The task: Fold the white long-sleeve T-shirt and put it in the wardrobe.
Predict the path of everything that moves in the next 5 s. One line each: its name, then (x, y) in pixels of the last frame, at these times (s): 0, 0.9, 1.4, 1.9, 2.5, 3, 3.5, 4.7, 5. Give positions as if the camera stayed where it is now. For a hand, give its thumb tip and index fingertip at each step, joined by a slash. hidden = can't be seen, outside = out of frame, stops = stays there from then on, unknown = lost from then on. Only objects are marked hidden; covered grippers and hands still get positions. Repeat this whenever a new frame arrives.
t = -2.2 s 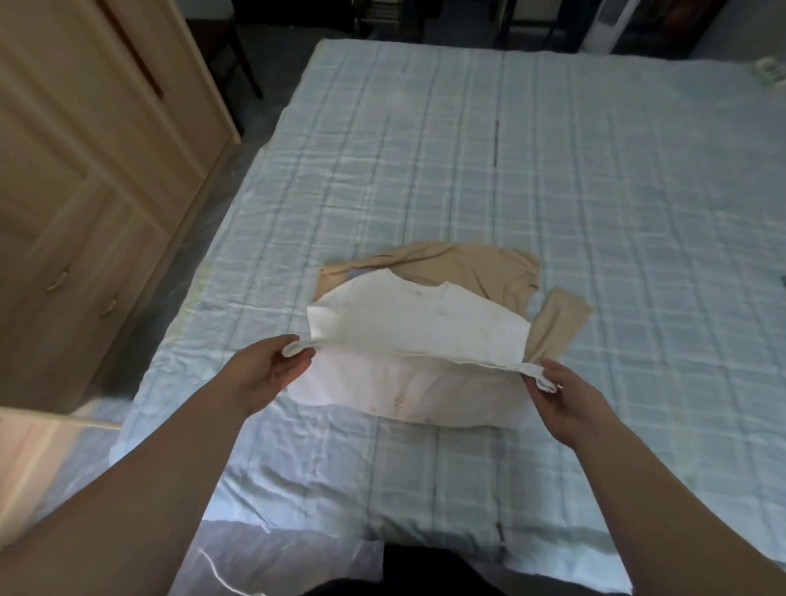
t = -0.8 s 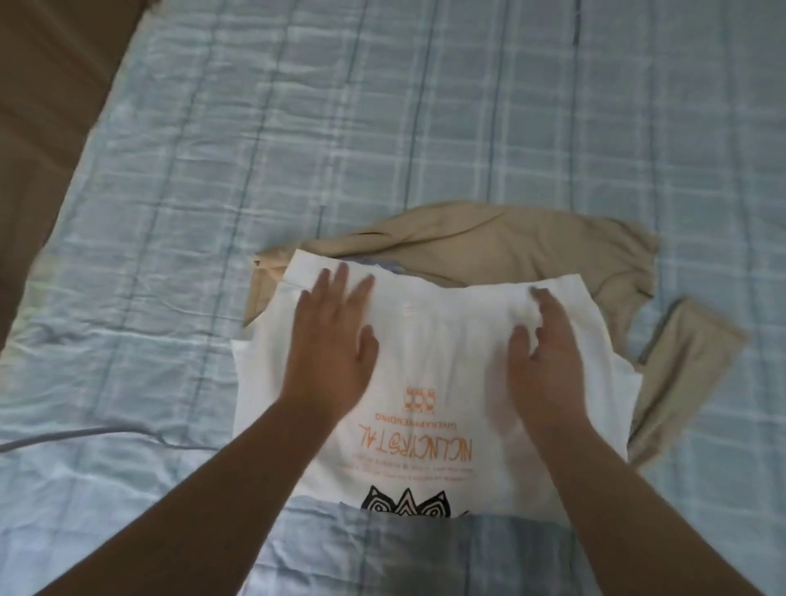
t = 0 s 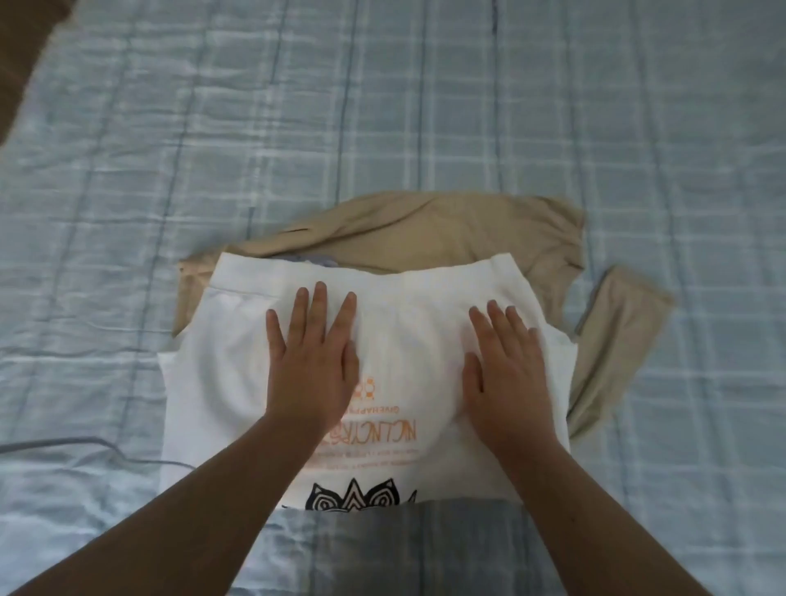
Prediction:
white long-sleeve T-shirt with black print: (375, 387) (373, 388) (289, 396) (257, 392) (249, 386) (247, 387) (247, 387) (187, 463) (180, 484)
left hand: (350, 341)/(347, 296) (551, 352)/(535, 321) (291, 320)/(284, 278) (175, 360)/(167, 316) (174, 310)/(164, 289) (245, 354)/(239, 306) (232, 348)/(229, 307) (45, 473)/(114, 427) (64, 492)/(110, 441)
right hand: (475, 354)/(476, 314) (534, 474)/(545, 415) (267, 514)/(280, 407) (152, 526)/(150, 435) (133, 531)/(145, 439) (286, 349)/(306, 301) (301, 347)/(317, 299) (294, 450)/(287, 419) (272, 462)/(292, 410)

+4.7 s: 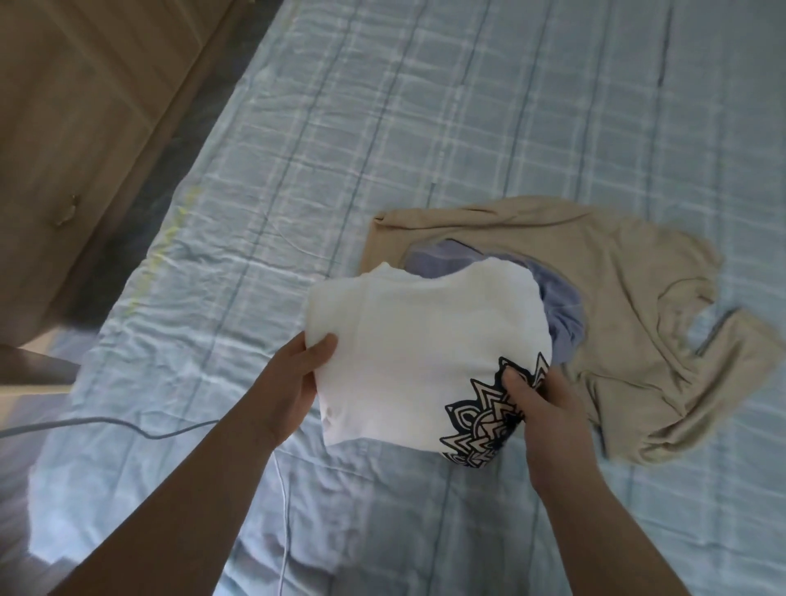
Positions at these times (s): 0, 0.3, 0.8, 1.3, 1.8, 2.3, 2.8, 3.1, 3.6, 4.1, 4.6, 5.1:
white long-sleeve T-shirt with black print: (427, 362) (421, 376) (379, 365) (185, 445) (172, 320) (179, 310) (174, 313) (192, 317) (174, 334) hidden hidden hidden
left hand: (344, 338)/(350, 325) (343, 358)/(351, 334) (268, 336)/(278, 315) (55, 442)/(101, 449) (91, 315)/(38, 309) (136, 312)/(126, 275) (145, 305)/(114, 270) (121, 306)/(102, 309) (96, 338)/(80, 323) unknown
right hand: (506, 376)/(507, 351) (499, 378)/(513, 345) (478, 386)/(474, 342) (279, 384)/(277, 367) (235, 259)/(254, 228) (245, 270)/(251, 240) (211, 291)/(230, 243) (233, 293)/(275, 262) (239, 318)/(246, 299) unknown

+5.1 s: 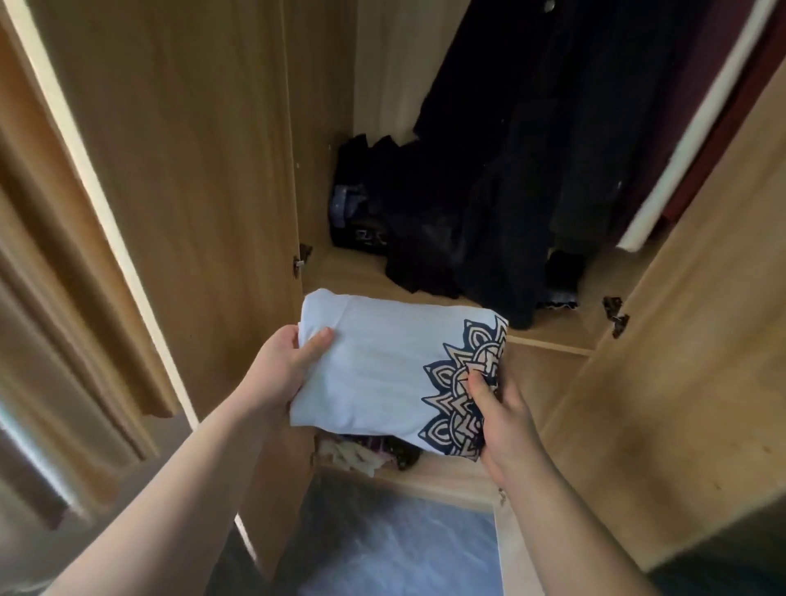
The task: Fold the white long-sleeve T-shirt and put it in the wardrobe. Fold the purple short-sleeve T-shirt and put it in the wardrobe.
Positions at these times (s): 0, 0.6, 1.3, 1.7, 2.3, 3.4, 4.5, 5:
white long-sleeve T-shirt with black print: (395, 372) (398, 292) (395, 285) (374, 282) (357, 274) hidden hidden hidden
left hand: (336, 326)/(333, 346) (365, 259)/(361, 264) (403, 303)/(400, 286) (372, 289)/(371, 277) (354, 276)/(354, 265) outside/(723, 570) unknown
right hand: (465, 373)/(472, 354) (436, 289)/(436, 289) (426, 281)/(436, 263) (386, 291)/(391, 272) (369, 276)/(373, 262) outside unknown

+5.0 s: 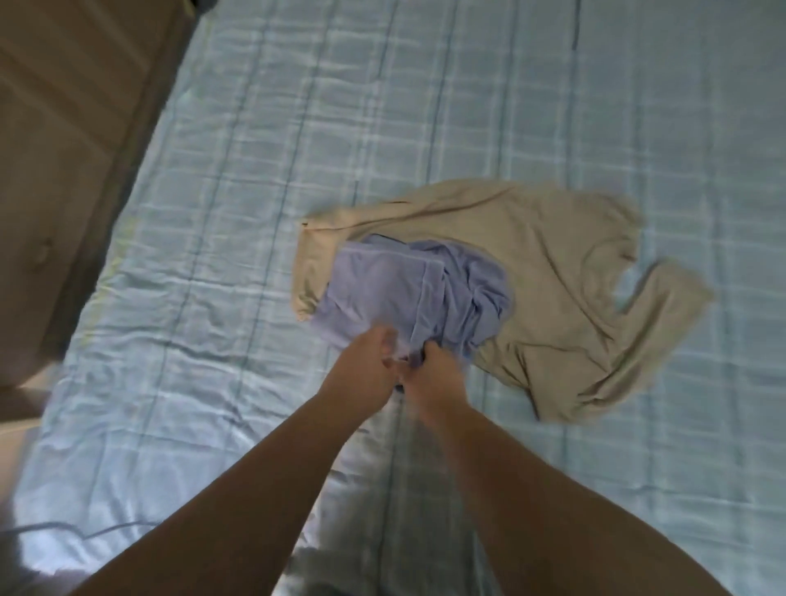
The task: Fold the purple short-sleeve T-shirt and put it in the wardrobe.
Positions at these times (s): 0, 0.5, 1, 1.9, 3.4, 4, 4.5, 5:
purple short-sleeve polo shirt: (411, 301) (473, 330) (585, 507) outside outside (450, 328) outside (678, 236)
left hand: (390, 361)/(396, 337) (450, 379)/(521, 334) outside/(527, 574) unknown
right hand: (395, 362)/(408, 363) (525, 433)/(516, 442) outside unknown

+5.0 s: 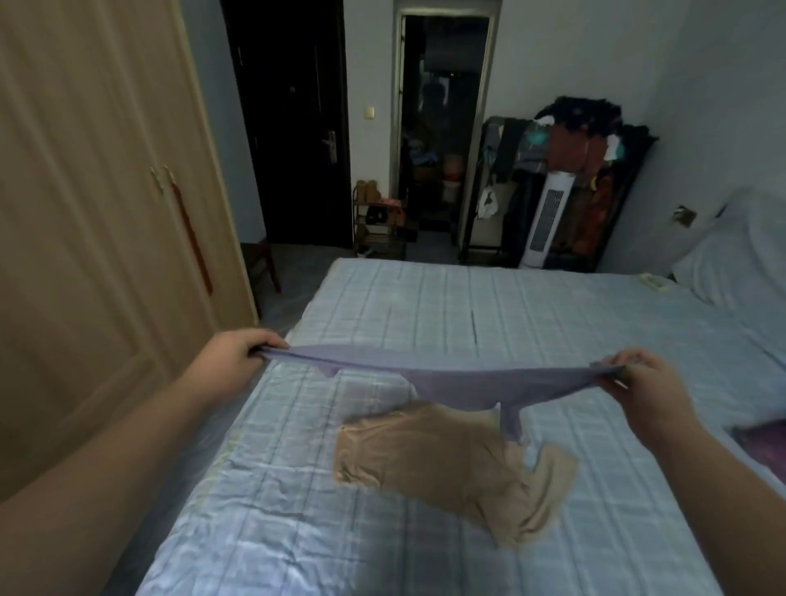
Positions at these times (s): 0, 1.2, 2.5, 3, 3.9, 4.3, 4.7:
purple short-sleeve polo shirt: (448, 375) (394, 554) (414, 492) (429, 482) (403, 490) (384, 493) (384, 493)
left hand: (255, 362)/(286, 348) outside (484, 474)/(480, 455) (498, 479)/(497, 458) (446, 463)/(449, 438) (364, 465)/(369, 435) (300, 439)/(302, 428)
right hand: (614, 367)/(614, 359) outside (513, 466)/(516, 467) (534, 470)/(530, 449) (469, 457)/(476, 427) (389, 469)/(397, 453) (324, 453)/(332, 435)

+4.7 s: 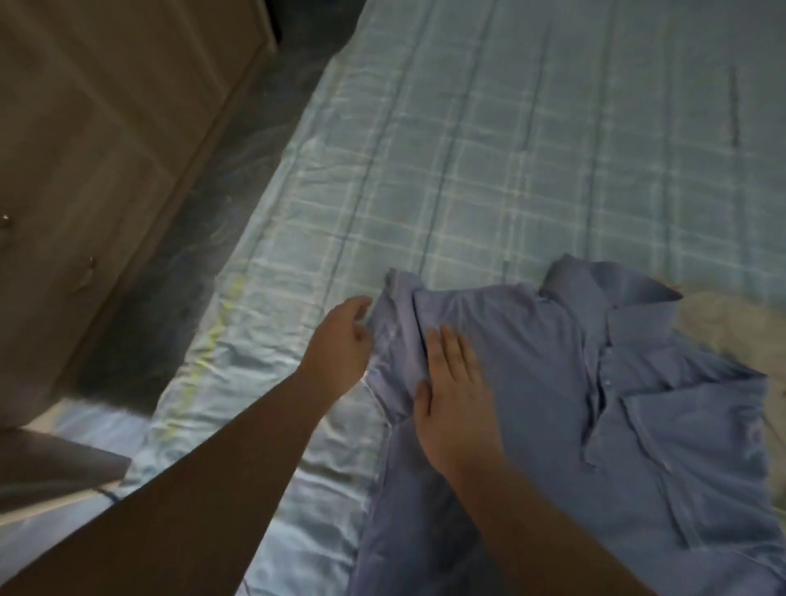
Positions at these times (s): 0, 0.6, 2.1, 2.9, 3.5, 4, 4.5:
purple short-sleeve polo shirt: (553, 485) (532, 495) (585, 474) (564, 503) (564, 509) (551, 576) (551, 576)
left hand: (369, 335)/(372, 309) (343, 342)/(338, 343) (579, 287)/(563, 264) (573, 345)/(575, 305) (535, 295)/(496, 282) (501, 452)/(487, 403) outside
right hand: (424, 385)/(436, 339) (392, 378)/(421, 336) (665, 320)/(671, 312) (646, 371)/(647, 336) (689, 362)/(696, 360) (689, 590)/(676, 533) outside

